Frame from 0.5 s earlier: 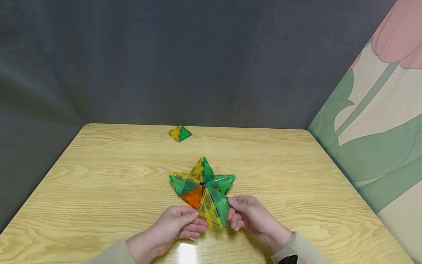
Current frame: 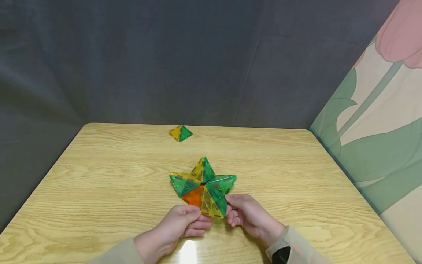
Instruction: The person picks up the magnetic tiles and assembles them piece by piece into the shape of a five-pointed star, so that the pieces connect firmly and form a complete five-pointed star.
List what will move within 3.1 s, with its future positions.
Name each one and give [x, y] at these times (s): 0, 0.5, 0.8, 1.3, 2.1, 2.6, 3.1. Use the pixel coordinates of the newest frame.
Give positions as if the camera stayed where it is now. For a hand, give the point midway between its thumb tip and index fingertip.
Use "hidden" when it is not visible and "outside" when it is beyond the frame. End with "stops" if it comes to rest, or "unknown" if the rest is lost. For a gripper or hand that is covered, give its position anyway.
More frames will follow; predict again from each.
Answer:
yellow-green magnetic tile pyramid: [214, 202] [215, 202] [215, 202] [215, 202] [223, 196] stops
left hand: [209, 214] [212, 218] [213, 221] [210, 220] [174, 172] [174, 181] [109, 131]
right hand: [230, 203] [230, 201] [229, 201] [229, 203] [241, 189] [239, 187] [269, 140]

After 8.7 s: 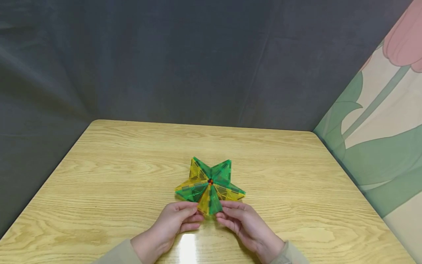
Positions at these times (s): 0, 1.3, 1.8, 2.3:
left hand: [204, 207] [201, 208] [177, 186] [179, 188]
right hand: [224, 207] [231, 211] [254, 193] [249, 180]

